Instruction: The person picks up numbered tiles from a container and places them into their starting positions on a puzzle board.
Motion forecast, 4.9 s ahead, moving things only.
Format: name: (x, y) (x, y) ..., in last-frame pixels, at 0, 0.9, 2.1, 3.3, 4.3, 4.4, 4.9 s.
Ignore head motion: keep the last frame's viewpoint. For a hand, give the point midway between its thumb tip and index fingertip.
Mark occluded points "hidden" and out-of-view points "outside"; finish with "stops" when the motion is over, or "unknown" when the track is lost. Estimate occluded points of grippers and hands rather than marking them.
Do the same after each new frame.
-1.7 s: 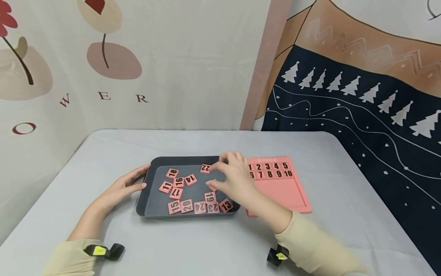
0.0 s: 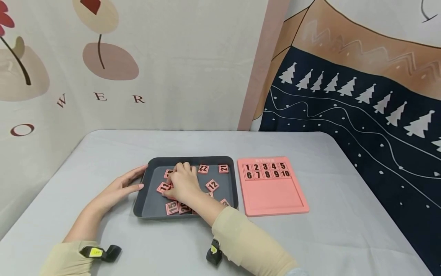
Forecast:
pink number 11 tile: (163, 188) (194, 174) (251, 179) (252, 185) hidden hidden hidden
right hand: (158, 192) (189, 178) (247, 183) (248, 191) (216, 180) (212, 181) (208, 185)

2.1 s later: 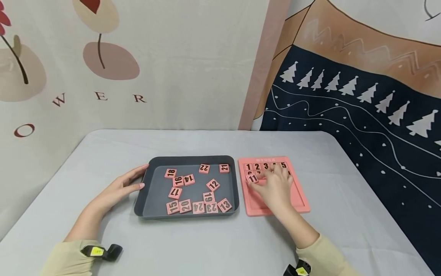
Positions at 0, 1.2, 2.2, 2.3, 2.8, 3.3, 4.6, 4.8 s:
pink number 12 tile: (213, 185) (213, 185) (213, 185) (213, 185) (213, 185) (214, 186) (260, 183) (263, 183)
right hand: (248, 182) (249, 190) (217, 180) (213, 181) (209, 185) (210, 187) (257, 184) (260, 184)

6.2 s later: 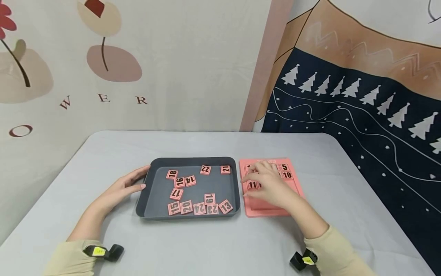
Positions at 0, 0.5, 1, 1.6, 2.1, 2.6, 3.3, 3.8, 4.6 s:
pink number 13 tile: (225, 207) (225, 207) (225, 206) (222, 202) (231, 195) (255, 188) (274, 185) stops
right hand: (237, 190) (220, 201) (221, 207) (218, 203) (227, 197) (249, 189) (269, 185) (267, 186) (252, 179)

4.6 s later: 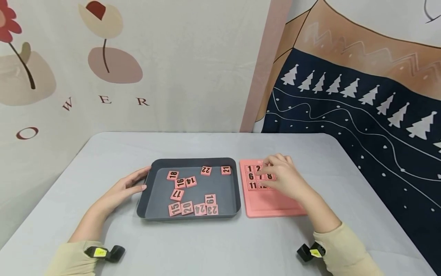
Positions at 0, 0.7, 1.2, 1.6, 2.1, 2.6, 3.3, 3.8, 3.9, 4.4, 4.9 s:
pink number 14 tile: (191, 181) (191, 181) (191, 181) (191, 182) (193, 184) (194, 188) (201, 184) (228, 175) (235, 175) (265, 177) (282, 179)
right hand: (252, 180) (203, 182) (188, 183) (185, 184) (186, 186) (189, 190) (198, 187) (226, 180) (232, 180) (261, 183) (278, 186)

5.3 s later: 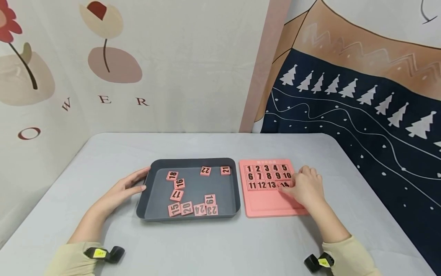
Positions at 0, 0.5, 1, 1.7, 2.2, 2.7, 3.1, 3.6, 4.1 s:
pink number 15 tile: (174, 209) (174, 209) (174, 209) (174, 209) (174, 209) (174, 209) (174, 209) (174, 210) (187, 198)
right hand: (281, 190) (279, 191) (274, 184) (229, 177) (205, 187) (186, 203) (171, 210) (169, 211) (183, 205)

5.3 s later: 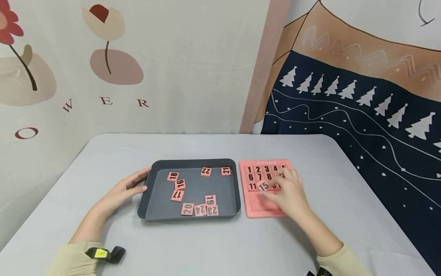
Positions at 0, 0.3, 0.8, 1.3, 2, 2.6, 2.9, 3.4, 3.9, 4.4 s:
pink number 15 tile: (265, 187) (280, 187) (291, 185) stops
right hand: (260, 192) (276, 193) (287, 191) (287, 190) (272, 181) (219, 180) (194, 182) (177, 184) stops

